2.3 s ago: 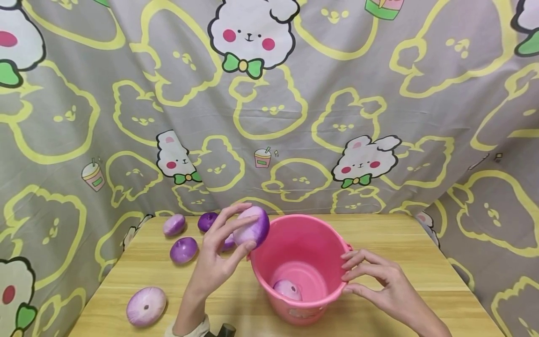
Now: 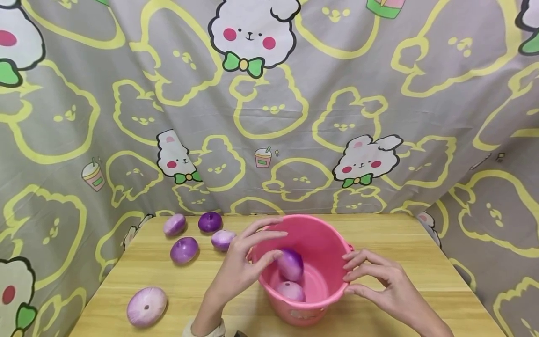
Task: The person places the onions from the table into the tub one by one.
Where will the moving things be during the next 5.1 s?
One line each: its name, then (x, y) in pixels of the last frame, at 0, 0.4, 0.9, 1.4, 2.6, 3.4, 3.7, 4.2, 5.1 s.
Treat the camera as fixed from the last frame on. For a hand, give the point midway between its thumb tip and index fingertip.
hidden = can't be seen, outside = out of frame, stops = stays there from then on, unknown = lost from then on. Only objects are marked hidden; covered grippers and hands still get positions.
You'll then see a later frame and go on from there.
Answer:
purple and white onion: (290, 264) (316, 277) stops
left hand: (285, 247) (279, 243) (259, 232) (247, 224) (241, 224) (237, 226) (236, 227) (230, 229) (230, 235)

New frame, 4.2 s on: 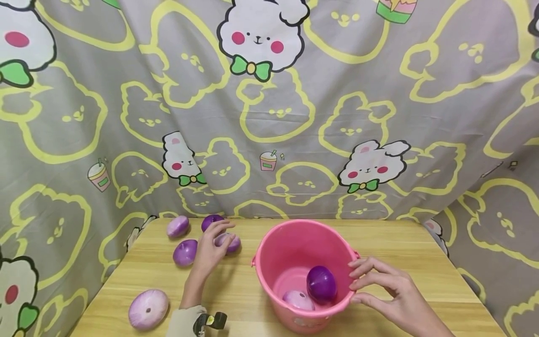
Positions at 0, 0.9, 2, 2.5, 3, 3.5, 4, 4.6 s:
left hand: (234, 232) (233, 238) (236, 243) (236, 244) (236, 244) (235, 244) (233, 242) (232, 237)

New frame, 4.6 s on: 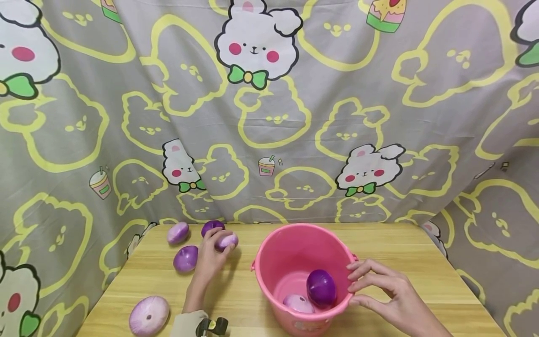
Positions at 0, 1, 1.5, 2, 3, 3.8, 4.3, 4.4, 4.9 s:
purple and white onion: (225, 242) (222, 234) (219, 230) (217, 228) (214, 225) stops
left hand: (231, 241) (228, 234) (226, 231) (224, 229) (222, 226) stops

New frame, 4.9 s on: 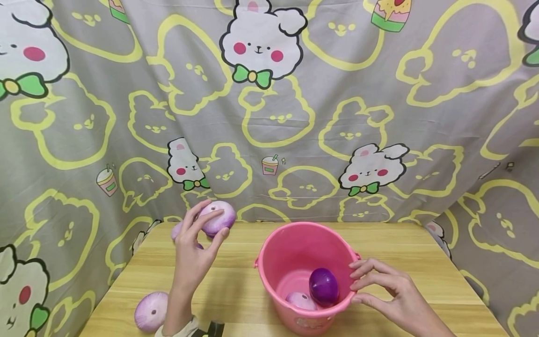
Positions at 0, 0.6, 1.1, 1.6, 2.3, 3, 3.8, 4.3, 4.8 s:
purple and white onion: (217, 218) (219, 218) (224, 220) (227, 221) (237, 223) (244, 227) (254, 232) (258, 234) (263, 237)
left hand: (225, 223) (225, 225) (232, 228) (235, 229) (243, 233) (251, 236) (260, 240) (264, 242) (270, 245)

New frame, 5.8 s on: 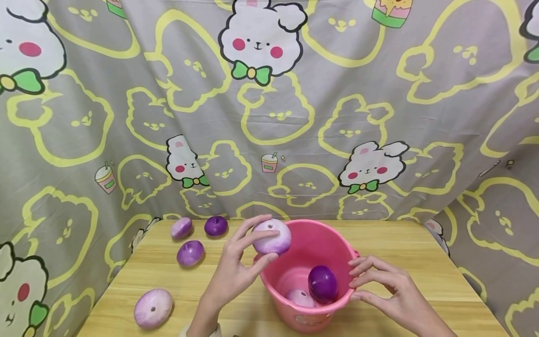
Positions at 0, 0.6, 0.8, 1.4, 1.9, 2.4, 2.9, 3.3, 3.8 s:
purple and white onion: (272, 238) (275, 240) (276, 240) (280, 241) (281, 242) (297, 272) stops
left hand: (278, 246) (283, 249) (283, 249) (287, 250) (289, 251) (290, 252) (277, 248) (262, 250) (254, 255)

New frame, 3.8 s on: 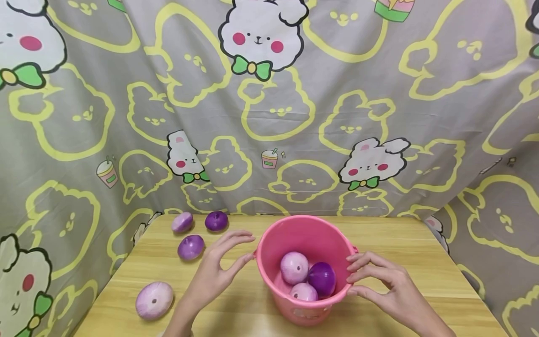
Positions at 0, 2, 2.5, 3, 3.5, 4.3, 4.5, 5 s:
left hand: (253, 250) (200, 269) (190, 271) (177, 282) (173, 291) (169, 297) stops

